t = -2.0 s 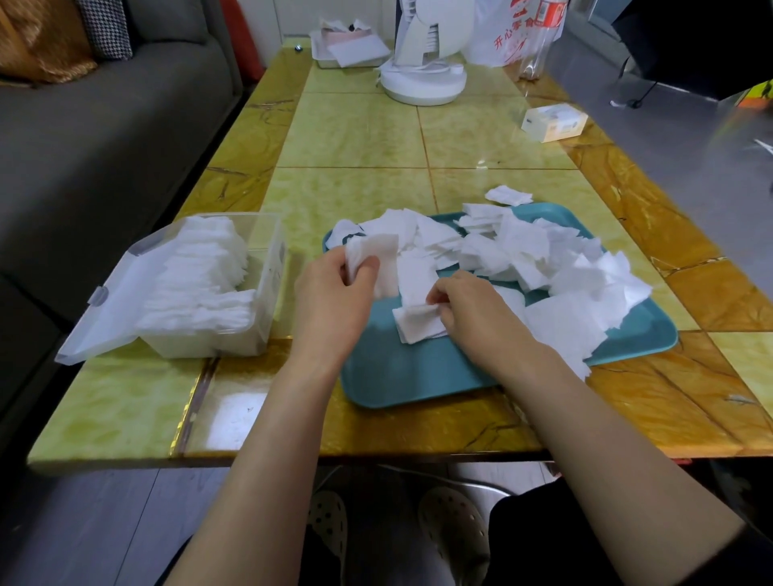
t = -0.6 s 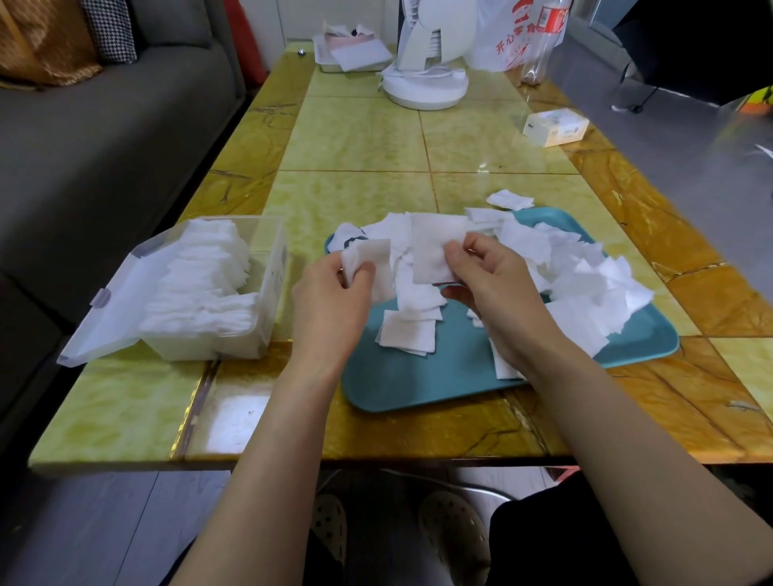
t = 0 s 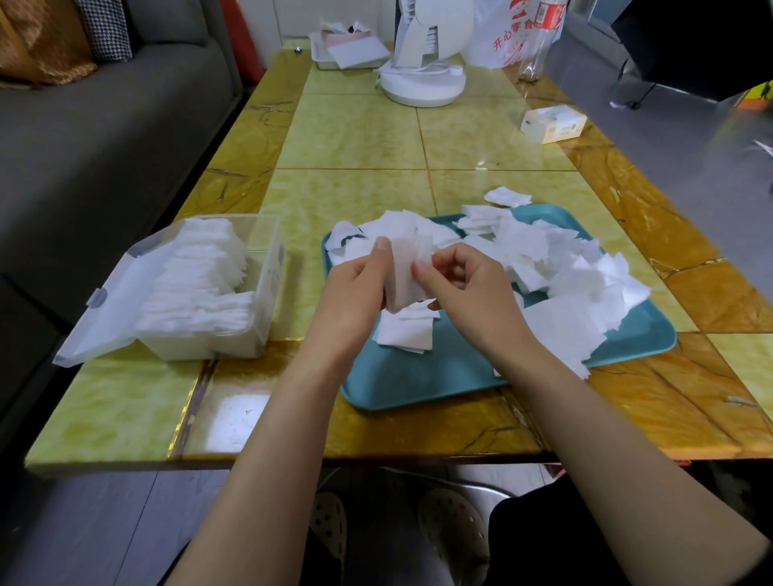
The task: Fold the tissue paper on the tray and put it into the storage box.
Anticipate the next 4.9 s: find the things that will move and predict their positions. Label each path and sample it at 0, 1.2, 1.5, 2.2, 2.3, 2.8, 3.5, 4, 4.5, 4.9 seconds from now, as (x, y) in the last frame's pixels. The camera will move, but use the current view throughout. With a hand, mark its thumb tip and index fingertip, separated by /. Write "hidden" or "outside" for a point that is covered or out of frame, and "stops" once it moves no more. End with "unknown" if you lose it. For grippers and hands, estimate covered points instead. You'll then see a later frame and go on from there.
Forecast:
stack of white tissue squares: (397, 273) (370, 263) (370, 263) (367, 263) (366, 264) (395, 273) (400, 276) (327, 305) (231, 239) (228, 288)
white tissue square: hidden (419, 306) (420, 305) (423, 262) (415, 263) (411, 276) hidden hidden hidden hidden
left hand: (398, 228)/(407, 281) (367, 256)/(362, 274) (367, 257)/(361, 275) (363, 258)/(359, 277) (366, 262)/(359, 286) (398, 268)/(391, 287) (406, 287)/(402, 292) (319, 305)/(319, 296) (206, 309)/(213, 299) (210, 313)/(210, 295)
right hand: (413, 260)/(424, 270) (410, 322)/(431, 268) (411, 325)/(434, 270) (413, 273)/(431, 241) (416, 264)/(420, 239) (409, 270)/(405, 264) (402, 278)/(420, 251) (331, 302)/(334, 303) (252, 239)/(258, 226) (250, 271)/(249, 280)

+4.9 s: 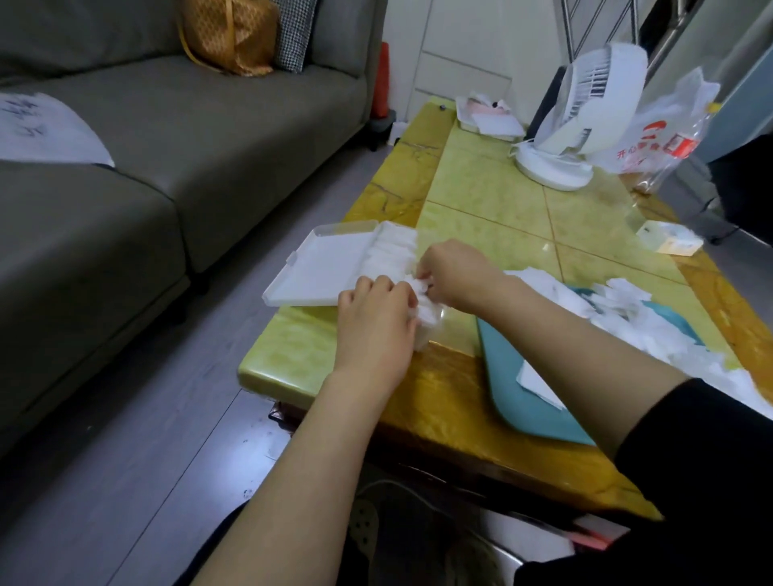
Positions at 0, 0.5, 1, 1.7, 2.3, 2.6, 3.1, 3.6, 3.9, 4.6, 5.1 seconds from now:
bunch of white tissue squares: (539, 383) (539, 383) (539, 383) (550, 379) (578, 339) (588, 332) (610, 331) (602, 337) (610, 336) (611, 329) (616, 315)
left hand: (417, 303)/(415, 288) (416, 300)/(413, 287) (421, 295)/(424, 279) (542, 372)/(512, 342) (542, 331)/(543, 322) (572, 327)/(571, 311) (571, 309)/(585, 318) (564, 311)/(575, 325) (573, 314)/(584, 330) (564, 299)/(577, 316) (555, 293)/(568, 312)
right hand: (434, 279)/(426, 286) (418, 286)/(416, 288) (502, 272)/(490, 268) (539, 371)/(562, 371) (591, 319)/(584, 337) (579, 330)/(577, 335) (594, 329)/(605, 335) (592, 333)/(591, 337) (594, 332)/(600, 324) (599, 324)/(606, 323) (613, 315)/(617, 315)

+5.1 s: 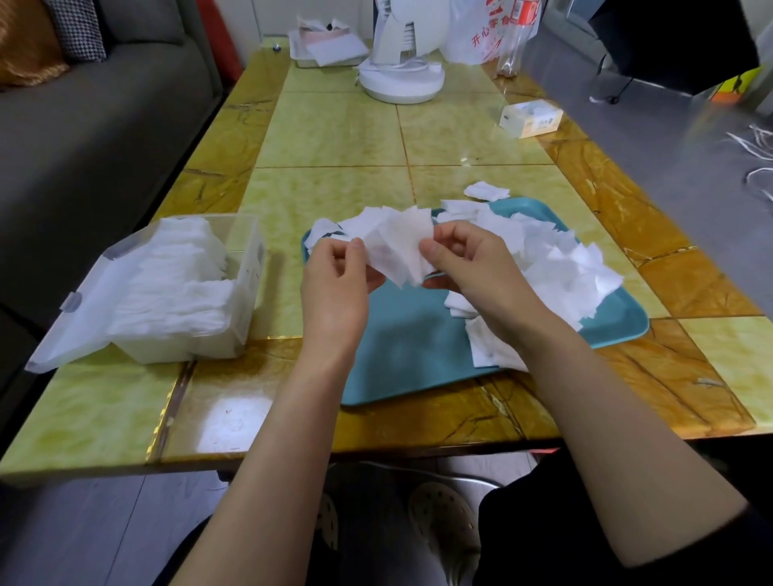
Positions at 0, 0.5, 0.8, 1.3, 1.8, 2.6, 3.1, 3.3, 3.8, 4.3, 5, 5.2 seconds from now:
bunch of white tissue squares: (400, 246) (401, 261) (392, 269) (317, 234) (299, 239) (309, 245) (318, 245) (318, 246) (362, 248) (366, 248) (313, 235) (309, 235)
white tissue square: hidden hidden hidden hidden hidden (379, 243) (386, 285) (382, 253) (372, 244) hidden hidden hidden
white tissue square: hidden hidden hidden hidden hidden hidden hidden hidden hidden hidden (360, 286) (373, 257)
left hand: (350, 240)/(363, 258) (372, 228)/(387, 252) (388, 266)/(381, 244) (313, 228)/(309, 243) (293, 235)/(286, 258) (299, 239)/(293, 263) (307, 237)/(307, 252) (303, 241)/(306, 258) (353, 238)/(361, 255) (365, 246)/(363, 259) (304, 236)/(299, 256) (300, 233)/(297, 252)
right hand: (419, 242)/(421, 240) (413, 253)/(416, 251) (405, 258)/(402, 252) (382, 280)/(382, 245) (348, 278)/(351, 253) (406, 236)/(403, 251) (393, 262)/(405, 296) (391, 249)/(407, 269) (372, 251)/(370, 248) (375, 245)/(373, 241) (367, 285)/(373, 283) (384, 254)/(389, 261)

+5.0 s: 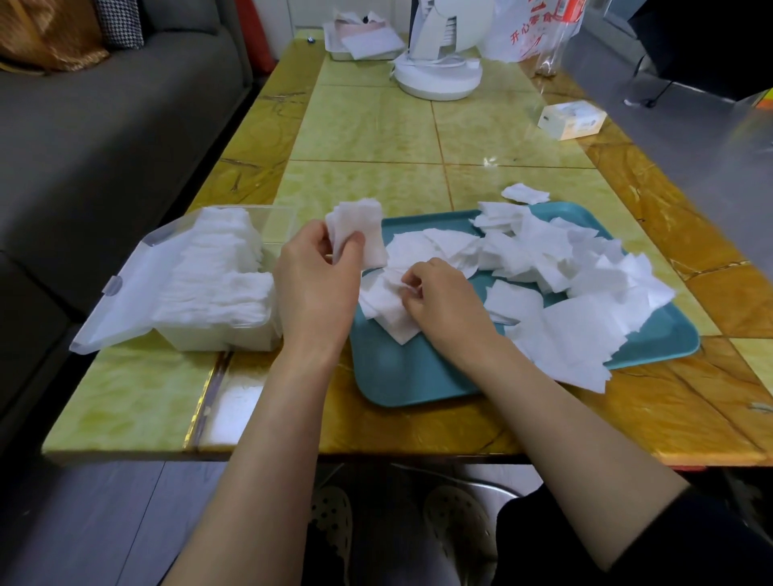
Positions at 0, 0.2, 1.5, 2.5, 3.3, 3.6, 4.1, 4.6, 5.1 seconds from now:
bunch of white tissue squares: (358, 232) (353, 231) (407, 271) (417, 273) (410, 266) (421, 270) (412, 272) (359, 279) (254, 254)
white tissue square: (396, 285) (413, 257) (427, 266) (433, 263) (425, 260) (432, 269) hidden hidden hidden
left hand: (349, 232)/(341, 253) (345, 230)/(339, 249) (412, 267)/(408, 288) (428, 251)/(437, 286) (413, 275)/(428, 283) (413, 270)/(437, 279) (413, 280)/(405, 298) (338, 279)/(345, 277) (227, 304)/(221, 282)
right hand: (404, 285)/(409, 283) (424, 254)/(428, 262) (442, 245)/(430, 251) (445, 241)/(437, 248) (437, 243)/(425, 246) (438, 249)/(432, 251) (425, 260)/(434, 232) (368, 284)/(365, 280) (263, 247)/(261, 238)

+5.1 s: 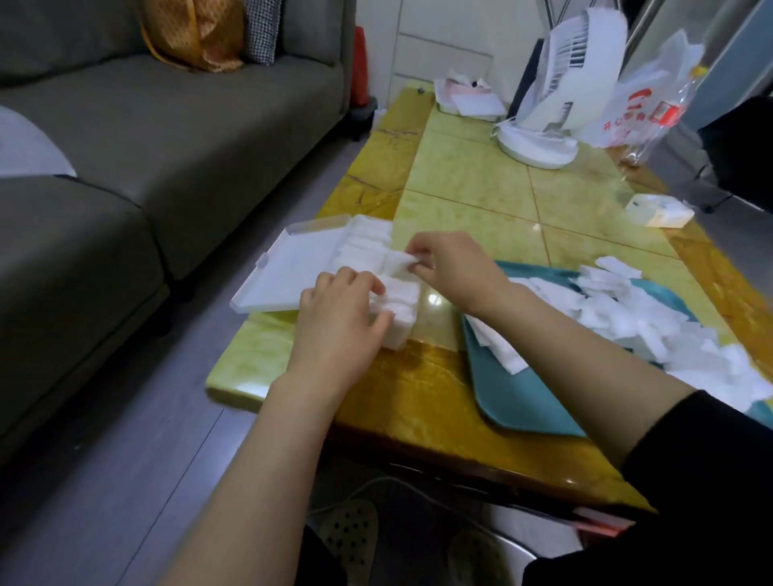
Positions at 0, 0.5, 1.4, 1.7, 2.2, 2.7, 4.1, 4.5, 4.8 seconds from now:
white tissue square: hidden (494, 330) (495, 326) (510, 330) (541, 306) (539, 293) (515, 290) (537, 311) (548, 308)
white tissue square: hidden hidden hidden hidden (546, 343) (546, 343) (542, 337) (558, 325) (563, 321)
left hand: (387, 300)/(380, 280) (387, 297)/(381, 274) (424, 302)/(438, 276) (488, 342)/(485, 320) (495, 318)/(476, 303) (511, 294)/(510, 306) (475, 281)/(478, 295) (518, 302)/(510, 323) (515, 295)/(515, 323)
right hand: (411, 260)/(407, 251) (400, 269)/(409, 283) (493, 331)/(504, 307) (497, 341)/(512, 324) (541, 300)/(543, 305) (519, 306)/(517, 315) (522, 323)/(514, 314) (528, 309)/(541, 284) (533, 302)/(553, 282)

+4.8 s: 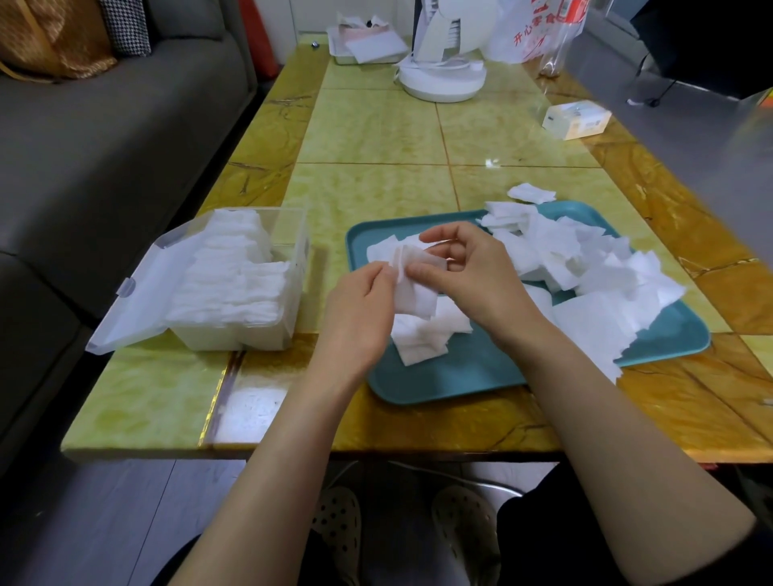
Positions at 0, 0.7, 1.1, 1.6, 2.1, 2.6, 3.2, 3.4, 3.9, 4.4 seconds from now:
white tissue square: (396, 273) (398, 282) (381, 271) (384, 273) (379, 271) (389, 267) stops
white tissue square: hidden hidden (427, 317) (443, 303) (435, 246) (405, 267) hidden hidden hidden hidden
white tissue square: (419, 342) (419, 342) (419, 342) (419, 342) (419, 342) (419, 342) (419, 342) (427, 309) (421, 315) (420, 317)
left hand: (383, 262)/(397, 290) (398, 281)/(393, 300) (365, 267)/(366, 292) (369, 267)/(367, 292) (366, 267)/(372, 266) (377, 260)/(391, 284) (375, 250)/(386, 263) (374, 250)/(382, 260) (372, 252)/(381, 265) (375, 255)/(383, 268)
right hand: (405, 264)/(420, 237) (407, 264)/(411, 261) (426, 331)/(423, 291) (434, 324)/(451, 291) (432, 245)/(432, 258) (397, 267)/(399, 279) (428, 287)/(430, 266) (423, 310)/(434, 271) (428, 302)/(439, 273) (421, 313)/(432, 287)

